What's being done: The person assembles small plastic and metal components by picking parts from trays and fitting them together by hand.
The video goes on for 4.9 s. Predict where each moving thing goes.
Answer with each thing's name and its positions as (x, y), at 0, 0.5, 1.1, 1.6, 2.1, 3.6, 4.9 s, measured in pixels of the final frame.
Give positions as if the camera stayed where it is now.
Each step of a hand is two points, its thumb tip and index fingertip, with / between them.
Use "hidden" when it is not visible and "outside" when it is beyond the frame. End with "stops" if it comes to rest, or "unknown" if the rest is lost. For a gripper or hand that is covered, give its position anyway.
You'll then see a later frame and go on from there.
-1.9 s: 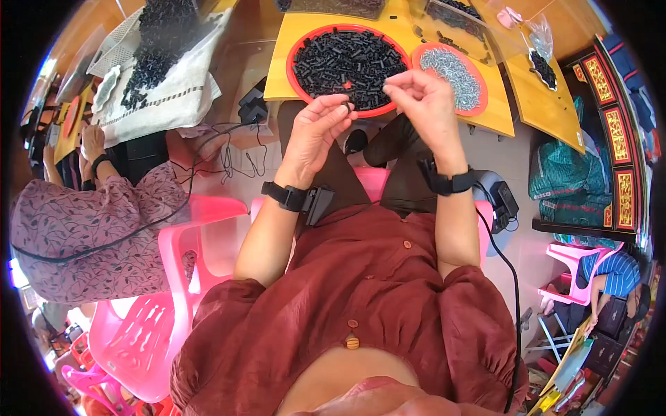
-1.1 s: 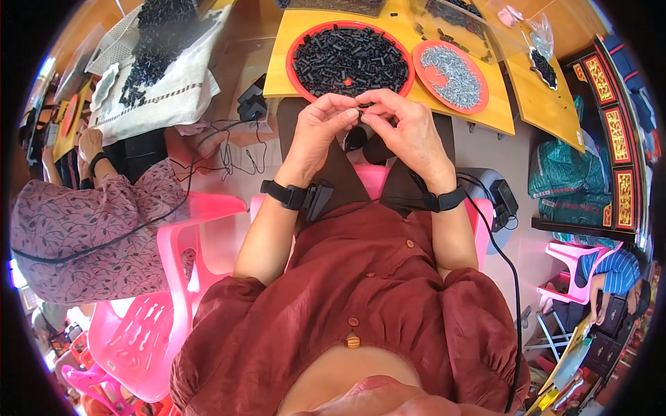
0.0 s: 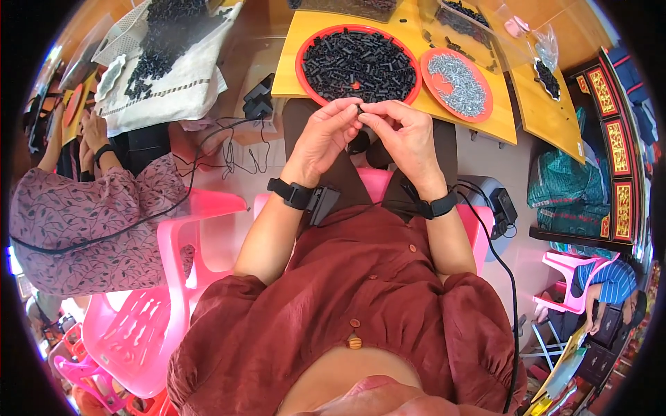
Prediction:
black plastic connector shell: (360, 109) (355, 106) (352, 103) (347, 100) (353, 103) (361, 111) (384, 128)
left hand: (348, 107)/(358, 100) (341, 103)/(348, 97) (340, 102)/(347, 95) (336, 99)/(343, 90) (341, 102)/(345, 94) (352, 104)/(357, 96) (380, 118)/(390, 133)
right hand: (369, 118)/(368, 111) (363, 65)/(364, 59) (359, 66)/(362, 63) (365, 111)/(366, 104) (363, 114)/(364, 97) (366, 117)/(372, 92) (380, 138)/(400, 133)

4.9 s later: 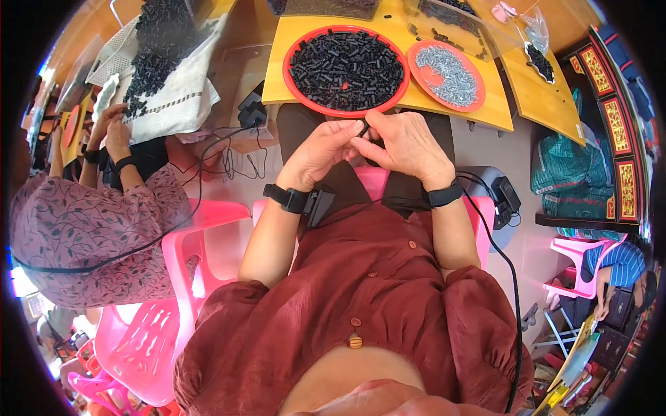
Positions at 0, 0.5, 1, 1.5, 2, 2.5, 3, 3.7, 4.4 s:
left hand: (359, 120)/(370, 134) (362, 118)/(373, 135) (353, 107)/(370, 128) (353, 115)/(365, 135) (354, 117)/(365, 135) (355, 117)/(365, 134) (334, 110)/(344, 100) (330, 110)/(341, 107) (336, 112)/(344, 106)
right hand: (360, 140)/(379, 134) (362, 138)/(382, 136) (362, 134)/(382, 135) (507, 44)/(508, 66) (399, 58)/(402, 58) (378, 68)/(380, 62) (348, 112)/(349, 107) (436, 78)/(437, 75) (368, 105)/(368, 110)

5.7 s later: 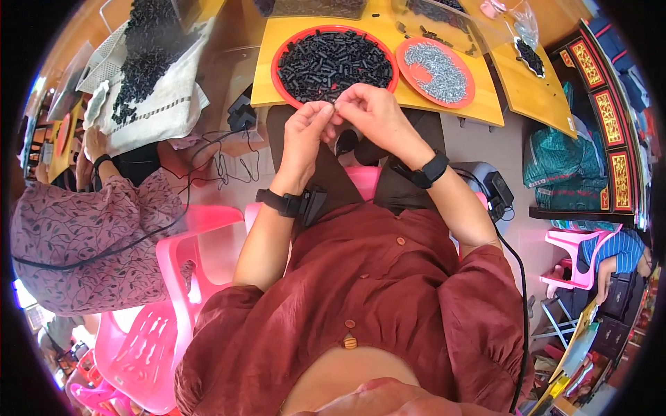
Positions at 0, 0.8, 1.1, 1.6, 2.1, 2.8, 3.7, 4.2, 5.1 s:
black plastic connector shell: (333, 105) (336, 108) (335, 109) (337, 110) (340, 114) (344, 111) (300, 96) stops
left hand: (327, 107)/(332, 107) (326, 104)/(334, 107) (327, 104)/(337, 108) (326, 103)/(338, 99) (334, 109)/(343, 103) (335, 112)/(345, 108) (286, 96)/(303, 96) stops
right hand: (339, 108)/(343, 106) (350, 113)/(349, 106) (344, 112)/(344, 106) (349, 117)/(350, 112) (349, 122)/(351, 118) (348, 118)/(351, 114) (338, 101)/(338, 94) (369, 72)/(371, 70) (358, 72)/(359, 70)

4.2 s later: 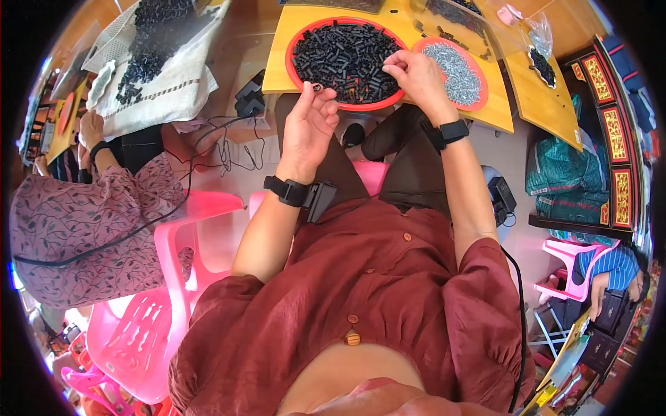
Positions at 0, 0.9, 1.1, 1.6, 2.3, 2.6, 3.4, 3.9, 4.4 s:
right hand: (388, 68)/(390, 65) (377, 67)/(379, 65) (392, 72)/(395, 71) (379, 56)/(374, 52) (380, 70)/(380, 59) (357, 74)/(347, 61) (394, 84)/(385, 74) (392, 88)/(379, 72) (389, 87)/(378, 73)

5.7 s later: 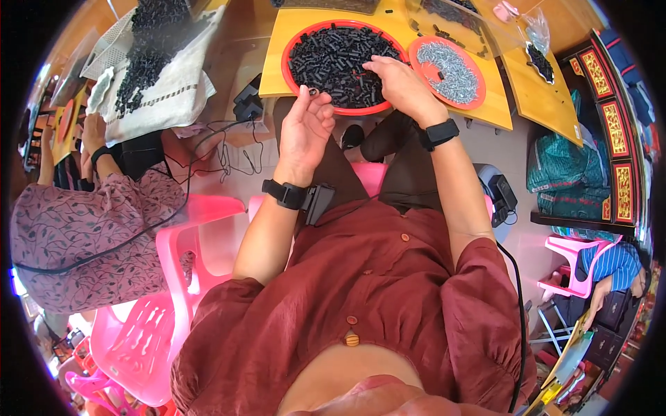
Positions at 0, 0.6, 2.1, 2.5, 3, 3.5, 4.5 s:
black plastic connector shell: hidden (313, 93) (328, 95) (328, 96) (334, 98) stops
right hand: (389, 76)/(370, 62) (365, 67)/(365, 63) (344, 96)/(343, 90) (343, 102)/(345, 97) (343, 105)/(349, 100) (351, 104)/(351, 97) (352, 107)/(351, 100)

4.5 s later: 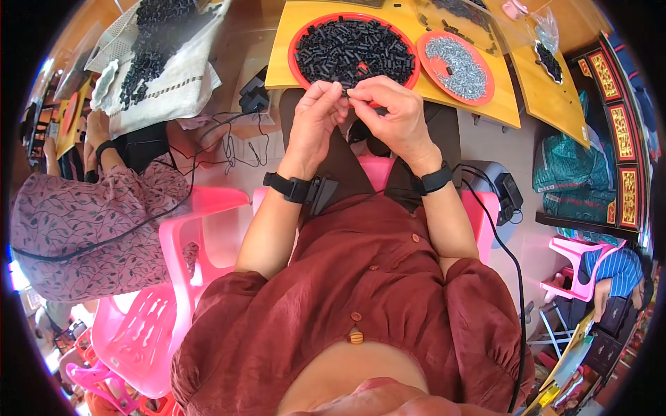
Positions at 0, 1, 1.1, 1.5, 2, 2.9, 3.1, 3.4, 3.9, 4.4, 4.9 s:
black plastic connector shell: (344, 93) (343, 88) (342, 89) (343, 94) (357, 99) hidden hidden hidden hidden (386, 133) (390, 133)
left hand: (334, 85)/(337, 94) (332, 83)/(345, 84) (331, 84)/(345, 83) (333, 84)/(347, 88) (346, 93)/(360, 103) (371, 126)/(373, 141) (373, 127)/(374, 141) (375, 127)/(377, 140) (379, 129)/(381, 143) (373, 104)/(385, 123) (369, 95)/(382, 115)
right hand: (358, 100)/(357, 93) (354, 98)/(353, 90) (353, 97)/(352, 87) (351, 101)/(351, 76) (357, 112)/(361, 93) (372, 145)/(388, 137) (372, 142)/(389, 135) (373, 139)/(390, 134) (378, 145)/(393, 138) (382, 140)/(390, 123) (388, 145)/(409, 142)

